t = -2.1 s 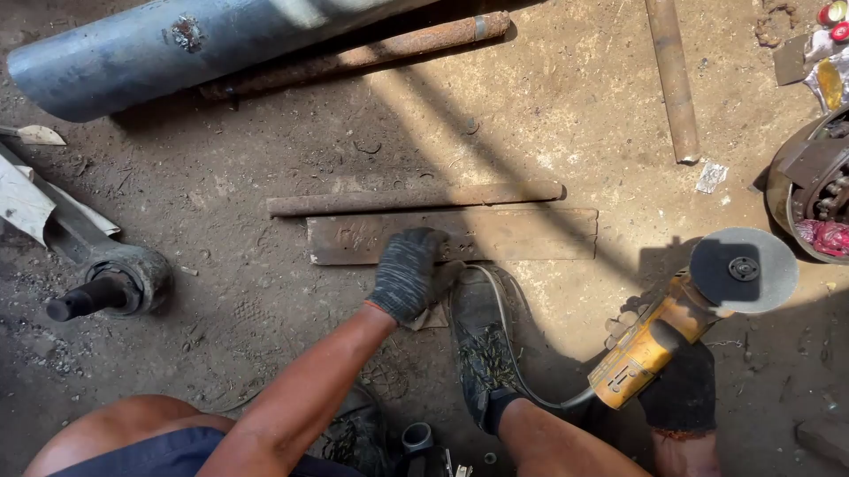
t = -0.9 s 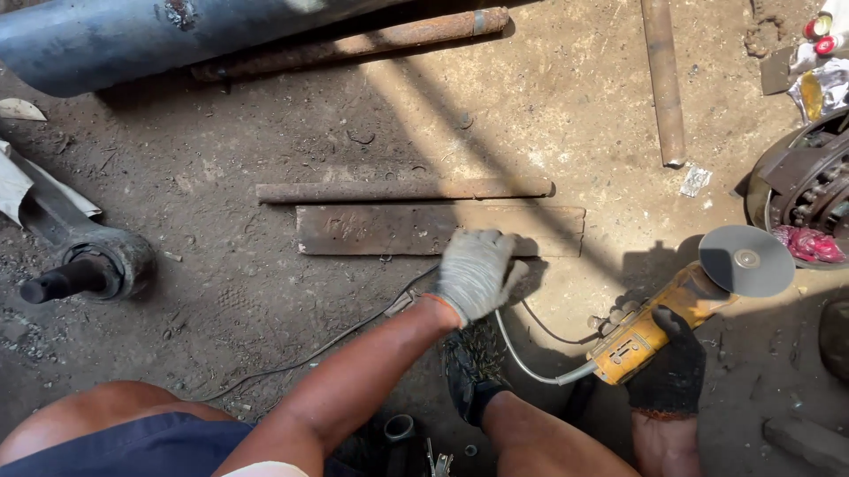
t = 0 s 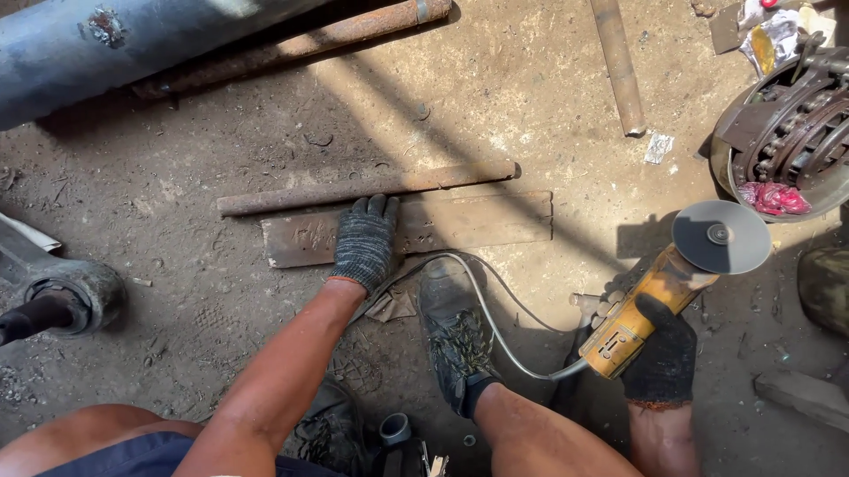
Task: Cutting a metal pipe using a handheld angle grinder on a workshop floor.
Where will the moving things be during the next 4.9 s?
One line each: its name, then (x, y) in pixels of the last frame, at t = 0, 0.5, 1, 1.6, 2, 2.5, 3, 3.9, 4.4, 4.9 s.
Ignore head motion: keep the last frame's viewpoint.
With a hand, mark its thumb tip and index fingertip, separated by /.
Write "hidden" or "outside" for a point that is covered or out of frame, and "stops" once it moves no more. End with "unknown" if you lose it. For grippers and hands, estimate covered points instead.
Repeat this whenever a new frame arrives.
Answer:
yellow angle grinder: (663, 289) (676, 291) (685, 309) (680, 294) (677, 292) (643, 281) (608, 253) (547, 243) (545, 238) (544, 235)
short rusty metal pipe: (369, 188) (372, 179) (405, 233) (404, 191) (422, 199) (432, 188) (415, 195) (417, 208) stops
flat brown plank: (409, 227) (409, 227) (409, 227) (418, 191) (413, 200) stops
left hand: (399, 252)/(394, 197) (390, 196)/(358, 162) (406, 261)/(378, 199) (402, 220)/(379, 171) (422, 213)/(400, 197) (424, 196)/(423, 177) (426, 201)/(422, 183) (429, 215)/(419, 197) stops
right hand: (642, 300)/(641, 292) (654, 296)/(655, 282) (661, 318)/(645, 313) (657, 302)/(648, 290) (643, 292)/(646, 285) (605, 290)/(624, 278) (567, 276)/(608, 253) (518, 269)/(557, 244) stops

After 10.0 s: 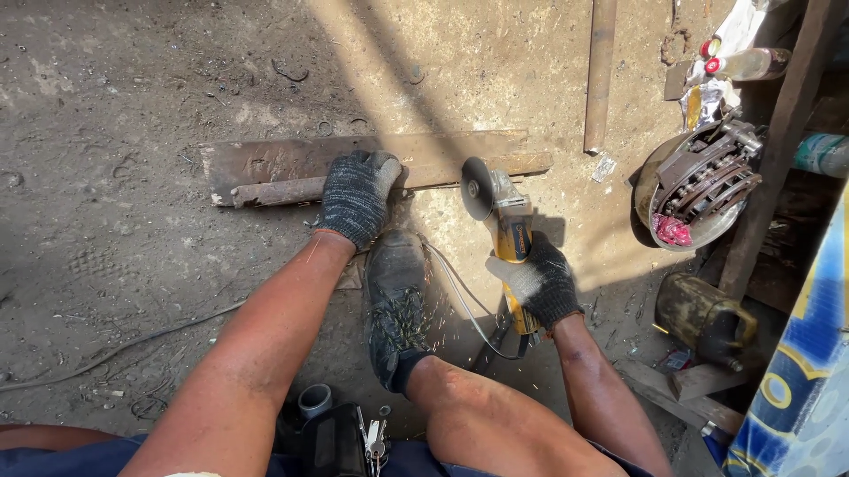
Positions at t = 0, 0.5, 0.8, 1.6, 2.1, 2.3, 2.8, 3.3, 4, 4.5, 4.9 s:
right hand: (479, 263)/(508, 251) (476, 254)/(512, 238) (479, 257)/(514, 243) (472, 270)/(495, 260) (480, 256)/(517, 245) (482, 257)/(517, 248) (481, 262)/(512, 252) (506, 241)/(506, 252) (479, 258)/(516, 242) stops

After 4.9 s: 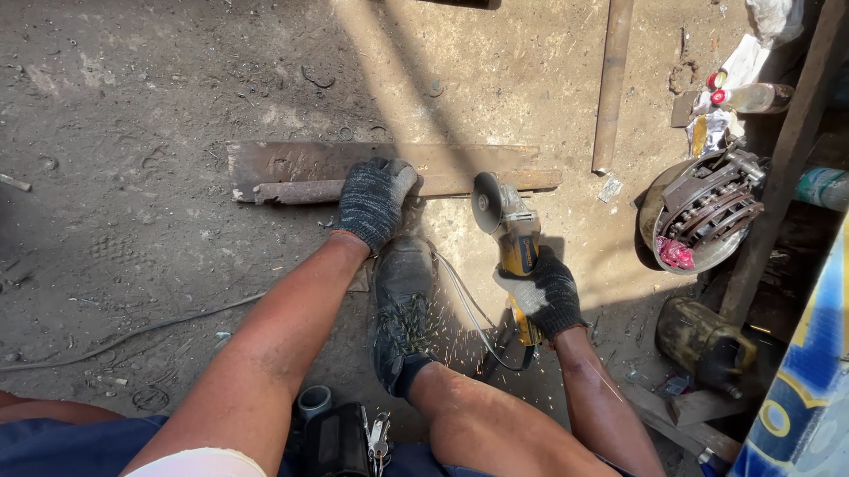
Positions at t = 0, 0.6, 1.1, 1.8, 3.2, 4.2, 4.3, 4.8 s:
right hand: (488, 268)/(518, 263) (502, 282)/(518, 266) (513, 266)/(518, 266) (479, 276)/(507, 268) (491, 268)/(522, 259) (495, 270)/(527, 258) (498, 271)/(527, 259) (489, 276)/(517, 266)

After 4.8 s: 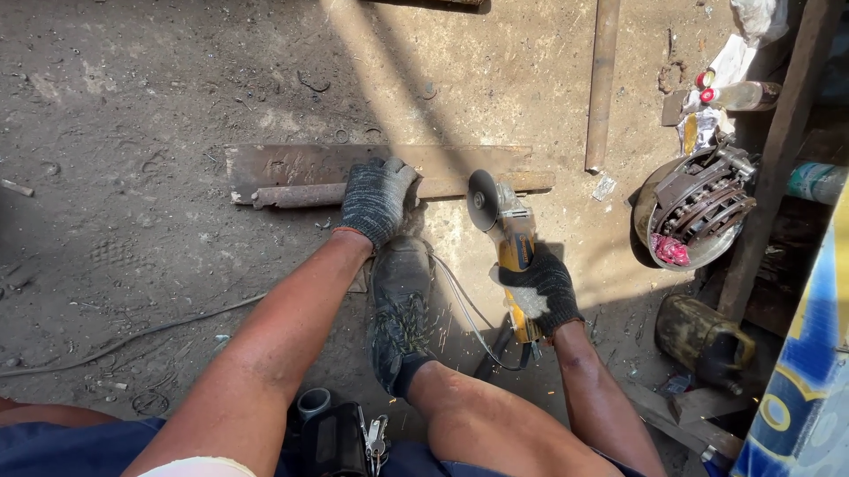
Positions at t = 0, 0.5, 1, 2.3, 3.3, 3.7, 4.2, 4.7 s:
yellow angle grinder: (513, 244) (510, 250) (510, 252) (511, 249) (515, 243) (514, 246) (535, 251) (529, 245)
left hand: (415, 208)/(413, 186) (417, 207)/(412, 188) (418, 200)/(412, 190) (419, 199)/(411, 188) (414, 201)/(411, 188) (415, 197)/(413, 188) (415, 179)/(412, 169) (414, 186)/(416, 165)
right hand: (484, 273)/(512, 264) (487, 277)/(514, 268) (489, 276)/(513, 267) (488, 277)/(514, 270) (486, 274)/(515, 262) (484, 276)/(514, 266) (510, 272)/(535, 264) (511, 266)/(529, 251)

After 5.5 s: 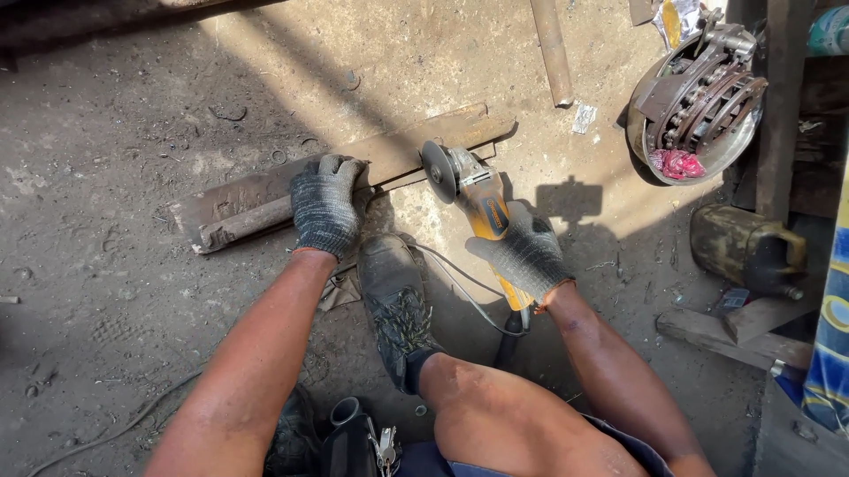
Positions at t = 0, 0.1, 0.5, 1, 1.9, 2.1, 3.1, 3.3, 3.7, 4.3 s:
left hand: (370, 194)/(361, 167) (370, 193)/(361, 168) (371, 193)/(362, 171) (372, 194)/(365, 172) (373, 193)/(367, 172) (364, 193)/(368, 171) (365, 199)/(367, 187) (362, 194)/(368, 183) (365, 186)/(362, 171) (357, 194)/(365, 174)
right hand: (469, 238)/(494, 219) (469, 239)/(495, 220) (467, 243)/(493, 220) (460, 244)/(489, 219) (464, 247)/(495, 219) (467, 245)/(495, 218) (474, 260)/(475, 242) (476, 261)/(482, 239) (464, 252)/(493, 230) (459, 251)/(497, 229)

